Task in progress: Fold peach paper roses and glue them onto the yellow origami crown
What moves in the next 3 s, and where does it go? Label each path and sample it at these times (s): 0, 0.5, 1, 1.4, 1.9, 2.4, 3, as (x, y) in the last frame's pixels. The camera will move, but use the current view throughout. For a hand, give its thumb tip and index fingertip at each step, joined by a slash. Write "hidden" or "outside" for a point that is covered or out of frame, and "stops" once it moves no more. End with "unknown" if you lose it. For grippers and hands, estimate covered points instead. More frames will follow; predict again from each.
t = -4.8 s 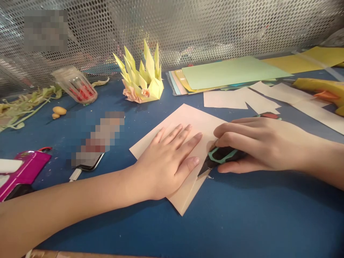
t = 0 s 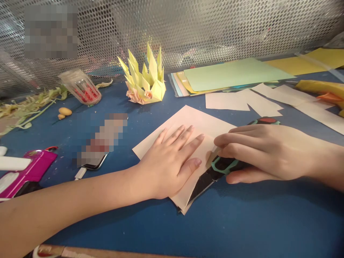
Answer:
black and teal utility knife: hidden (240, 147) (261, 86) (256, 99) (262, 98) (275, 99) (275, 99)
rectangular peach paper sheet: (189, 142) (191, 143) (194, 140) (196, 139) (196, 139) (192, 149) (186, 156)
small square peach paper: (181, 172) (182, 171) (183, 167) (183, 166) (182, 162) (167, 153) (157, 154)
left hand: (202, 159)/(203, 136) (200, 159)/(202, 136) (196, 158)/(196, 134) (196, 155)/(198, 136) (192, 146)/(199, 134) (180, 119)/(189, 122) (175, 117)/(180, 115)

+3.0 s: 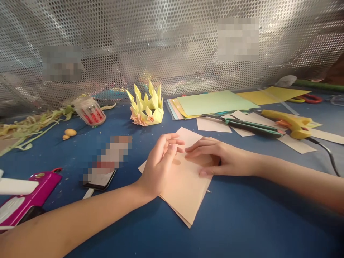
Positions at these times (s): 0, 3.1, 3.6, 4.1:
rectangular peach paper sheet: (186, 172) hidden (282, 169) (221, 178)
left hand: (176, 140)/(179, 139) outside (223, 237)/(209, 183) outside

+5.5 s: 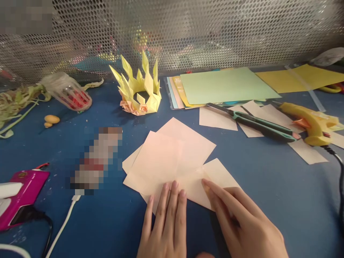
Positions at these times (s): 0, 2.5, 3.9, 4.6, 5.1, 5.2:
left hand: (202, 242)/(185, 192) (181, 219)/(195, 194) (205, 251)/(192, 196) (197, 230)/(205, 203) (187, 238)/(165, 184) (187, 237)/(161, 183)
right hand: (213, 200)/(204, 184) (210, 195)/(201, 174) (240, 218)/(223, 186) unknown

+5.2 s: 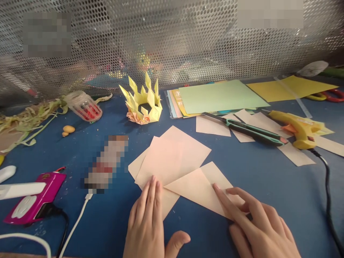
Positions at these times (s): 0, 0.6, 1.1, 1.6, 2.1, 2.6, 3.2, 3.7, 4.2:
rectangular peach paper sheet: (203, 188) (203, 188) (206, 210) (195, 206) (189, 202) (190, 182) (194, 183) (193, 177) (189, 176)
left hand: (185, 232)/(161, 182) (183, 230)/(169, 188) (157, 224)/(168, 211) (163, 215)/(192, 195) (170, 229)/(183, 198) (198, 207)/(189, 167) (198, 189)/(192, 161) (190, 180)/(190, 153) (192, 184)/(186, 154)
right hand: (235, 216)/(218, 186) (220, 217)/(210, 190) (230, 206)/(240, 234) (209, 208)/(202, 186) (216, 221)/(201, 214) (205, 185)/(185, 176) (206, 181)/(192, 187) (209, 180)/(201, 189) (210, 184)/(196, 188)

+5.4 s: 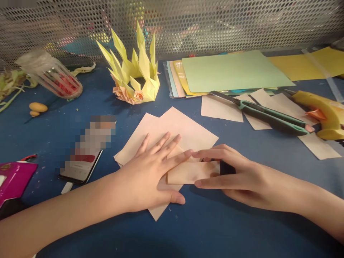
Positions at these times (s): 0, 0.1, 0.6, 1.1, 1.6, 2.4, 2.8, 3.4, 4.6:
rectangular peach paper sheet: (189, 171) (190, 171) (187, 179) (189, 188) (186, 179) (183, 175) (183, 175) (183, 174) (192, 176)
left hand: (184, 201)/(192, 151) (179, 202)/(194, 152) (181, 158)/(186, 142) (179, 165)/(187, 146) (165, 184)/(183, 163) (143, 230)/(184, 186) (146, 226)/(184, 188) (143, 224)/(184, 190) (153, 217)/(185, 194)
right hand: (220, 180)/(195, 187) (222, 182)/(197, 192) (218, 197)/(203, 213) (217, 198)/(199, 198) (211, 183)/(198, 181) (210, 178)/(188, 179) (209, 179)/(187, 180) (206, 180)/(189, 179) (232, 167)/(237, 190)

